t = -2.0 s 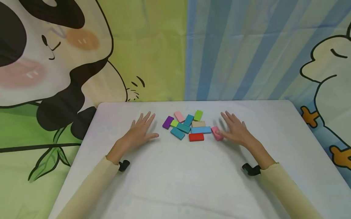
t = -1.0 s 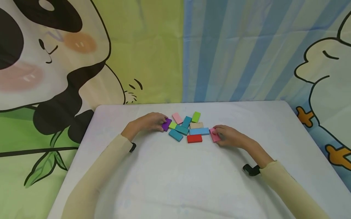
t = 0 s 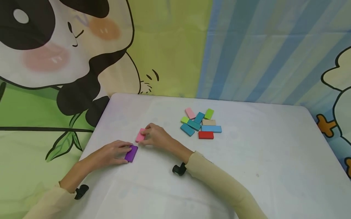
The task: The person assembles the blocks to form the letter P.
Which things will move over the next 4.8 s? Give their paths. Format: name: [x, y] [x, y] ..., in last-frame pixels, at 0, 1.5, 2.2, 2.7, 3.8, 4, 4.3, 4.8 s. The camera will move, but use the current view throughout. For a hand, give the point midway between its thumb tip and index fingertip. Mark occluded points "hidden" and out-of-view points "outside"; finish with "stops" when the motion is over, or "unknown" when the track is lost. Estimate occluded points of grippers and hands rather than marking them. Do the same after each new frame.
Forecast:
red block: [206, 135] [206, 135] [206, 135] [205, 137] [144, 124] [143, 127] stops
left hand: [127, 157] [127, 156] [131, 151] [133, 150] stops
right hand: [139, 139] [135, 145] [173, 136] [202, 143] [142, 127] [139, 128] stops

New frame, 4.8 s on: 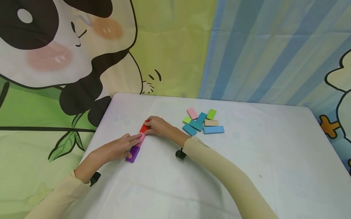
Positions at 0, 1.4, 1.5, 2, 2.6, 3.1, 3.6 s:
teal block: [190, 130] [191, 133] [188, 134] [159, 115] [151, 116] stops
right hand: [142, 129] [191, 136] [187, 135] [157, 118] [147, 118] [148, 119] [151, 119]

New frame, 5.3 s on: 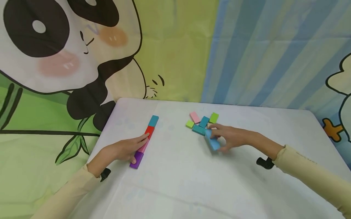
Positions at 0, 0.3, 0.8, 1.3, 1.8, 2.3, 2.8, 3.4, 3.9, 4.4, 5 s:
long light blue block: [212, 140] [174, 109] [158, 109] stops
natural wood block: [211, 125] [211, 125] [211, 125] [211, 125] [211, 126] [212, 126] [212, 126] [212, 131] [184, 113] [168, 108] [168, 109]
right hand: [210, 144] [171, 111] [155, 109] [154, 110] [165, 113] [211, 134] [211, 133] [211, 133] [183, 114] [165, 109] [183, 108]

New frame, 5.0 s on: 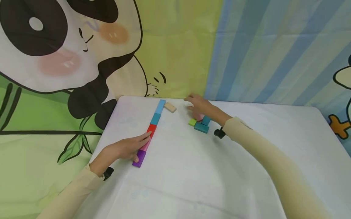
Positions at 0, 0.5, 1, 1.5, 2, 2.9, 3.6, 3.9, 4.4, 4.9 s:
lime green rectangular block: [219, 118] [220, 120] [180, 115] [177, 115] stops
teal block: [201, 128] [201, 128] [201, 128] [201, 128] [201, 128] [200, 138] [181, 129] stops
teal block: [206, 121] [206, 121] [206, 121] [206, 121] [206, 121] [206, 121] [206, 121] [206, 121] [209, 124] [192, 138]
right hand: [185, 106] [219, 119] [180, 117] [176, 120] [188, 117] [200, 142] [178, 132] [185, 124] [209, 125] [193, 138]

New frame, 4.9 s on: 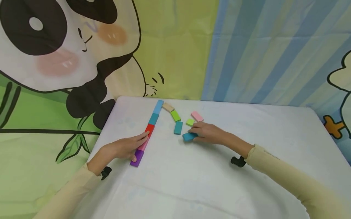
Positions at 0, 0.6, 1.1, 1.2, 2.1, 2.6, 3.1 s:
teal block: [190, 137] [170, 141] stops
pale pink block: [197, 116] [197, 116] [197, 115] [196, 115] [157, 146] [160, 146] [160, 146]
right hand: [191, 137] [171, 141] [190, 118] [197, 117] [156, 148] [163, 139] unknown

